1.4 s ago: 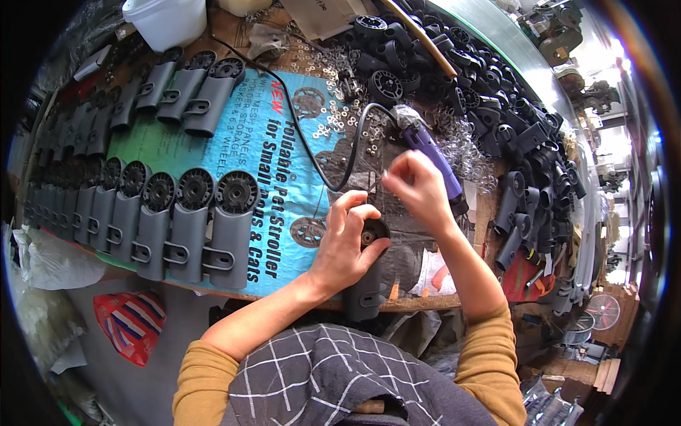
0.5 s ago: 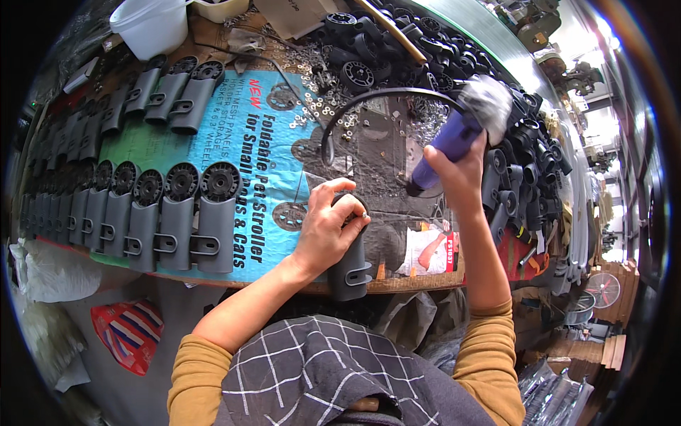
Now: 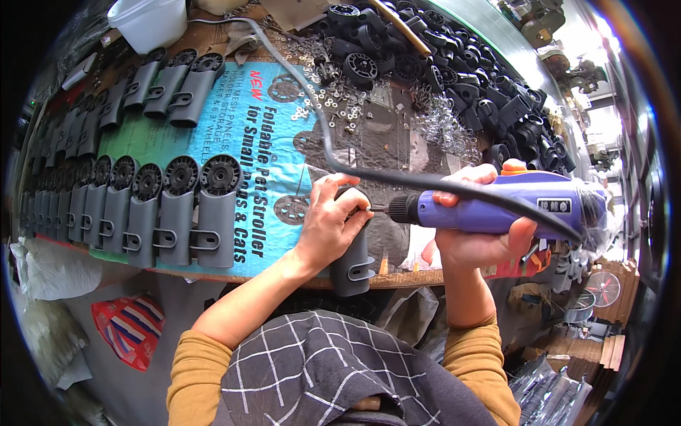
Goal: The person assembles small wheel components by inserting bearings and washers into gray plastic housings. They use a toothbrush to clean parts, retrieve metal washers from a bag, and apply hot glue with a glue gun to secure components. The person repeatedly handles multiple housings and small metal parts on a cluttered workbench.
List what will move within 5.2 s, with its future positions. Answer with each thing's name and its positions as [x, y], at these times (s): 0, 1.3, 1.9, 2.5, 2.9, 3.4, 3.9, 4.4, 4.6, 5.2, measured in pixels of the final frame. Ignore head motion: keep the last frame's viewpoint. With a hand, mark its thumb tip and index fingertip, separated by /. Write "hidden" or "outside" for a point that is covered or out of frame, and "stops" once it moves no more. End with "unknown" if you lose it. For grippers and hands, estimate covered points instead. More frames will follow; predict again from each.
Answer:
purple electric screwdriver: [505, 208] [461, 228] [493, 134] [408, 124] stops
gray plastic housing with cap: [351, 259] [354, 257] [348, 251] [388, 208] hidden hidden hidden hidden hidden hidden
gray plastic housing: [216, 210] [216, 210] [216, 210] [216, 210] [221, 213] [362, 236] [358, 231] [357, 231] [356, 234] [356, 248]
round black plastic cap: [361, 69] [361, 69] [361, 69] [361, 69] [361, 69] [361, 69] [361, 69] [361, 69] [356, 67] [384, 195]
small metal coil spring: hidden hidden hidden hidden hidden [328, 60] [366, 195] stops
left hand: [368, 216]/[364, 207] [358, 216]/[359, 181] [368, 214]/[360, 186] [402, 170]/[391, 138] [215, 266]/[229, 185] [344, 294]/[377, 221] [362, 240]/[343, 175] [361, 241]/[341, 178] [362, 246]/[341, 183] [371, 187]/[374, 167]
right hand: [535, 229]/[501, 162] [437, 282]/[434, 174] [468, 127]/[458, 109] [398, 202]/[389, 189] [555, 118]/[542, 113] [335, 75]/[335, 74] [372, 205]/[373, 189] [389, 118]/[398, 108] [345, 75]/[366, 62] [400, 201]/[396, 158]

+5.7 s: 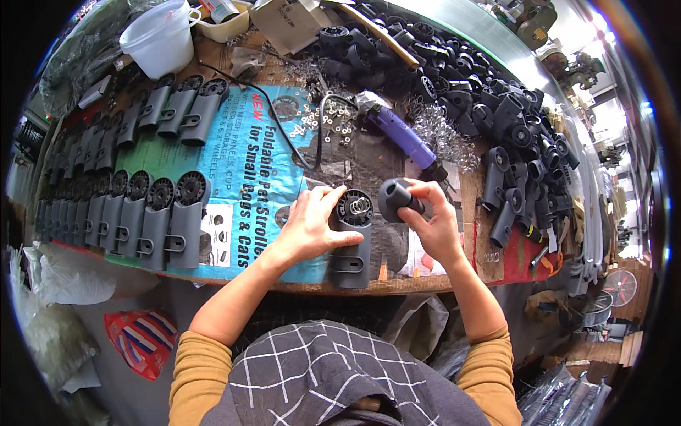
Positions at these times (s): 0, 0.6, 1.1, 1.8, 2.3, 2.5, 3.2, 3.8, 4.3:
gray plastic housing: [351, 241] [352, 249] [359, 251] [364, 259] [351, 261] [348, 265] [344, 266] [345, 265] [349, 257]
round black plastic cap: [397, 199] [354, 208] [373, 215] [376, 240] [343, 220] [343, 223] [342, 223] [342, 222] [351, 213]
left hand: [358, 241]/[338, 187] [351, 224]/[343, 202] [381, 197]/[363, 211] [386, 266]/[364, 224] [361, 221]/[346, 198] [359, 235]/[350, 204] [363, 238]/[343, 200] [364, 236]/[342, 200] [372, 224]/[353, 194]
right hand: [398, 215]/[407, 195] [360, 225]/[358, 199] [368, 222]/[375, 195] [372, 265]/[374, 233] [365, 227]/[367, 208] [356, 212]/[351, 211] [357, 155]/[362, 156] [367, 197]/[371, 198] [369, 148]/[373, 149]

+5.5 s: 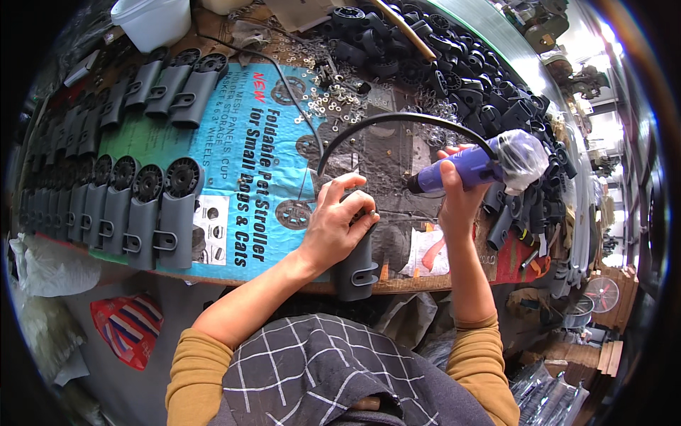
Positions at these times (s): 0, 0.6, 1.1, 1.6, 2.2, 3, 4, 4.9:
purple electric screwdriver: [476, 167] [503, 222] [501, 227] [483, 246] [472, 238] [395, 114] [404, 130] [404, 130]
gray plastic housing: [178, 213] [178, 213] [178, 213] [178, 213] [178, 213] [178, 213] [183, 206] [362, 237]
left hand: [374, 219]/[369, 209] [372, 220]/[370, 210] [372, 222]/[368, 211] [368, 225]/[363, 214] [365, 223]/[369, 192] [362, 209]/[363, 192] [195, 206]/[170, 173] [373, 223]/[356, 197]
right hand: [443, 158]/[460, 148] [541, 259]/[503, 176] [530, 279]/[499, 181] [503, 291]/[470, 183] [472, 315]/[449, 191] [392, 134]/[413, 114] [497, 122]/[495, 114] [426, 91]/[432, 94]

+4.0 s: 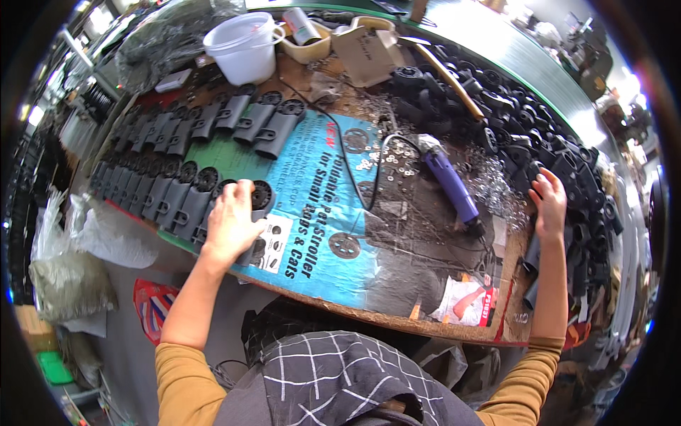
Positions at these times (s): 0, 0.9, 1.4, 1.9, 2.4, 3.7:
gray plastic housing: [253, 218] [399, 272] [397, 270] [393, 280] [389, 277] [386, 282]
round black plastic cap: hidden hidden hidden hidden [471, 136] [410, 244]
small metal coil spring: hidden [488, 137] [428, 246] [410, 248] [402, 257] hidden
left hand: [263, 221]/[247, 190] [412, 265]/[400, 239] [413, 268]/[408, 215] [405, 276]/[400, 225] [398, 286]/[390, 233] [395, 276]/[388, 229]
right hand: [540, 177]/[541, 169] [478, 148]/[484, 151] [434, 252]/[436, 236] [409, 257]/[410, 231] [457, 130]/[475, 135] [416, 261]/[421, 236]

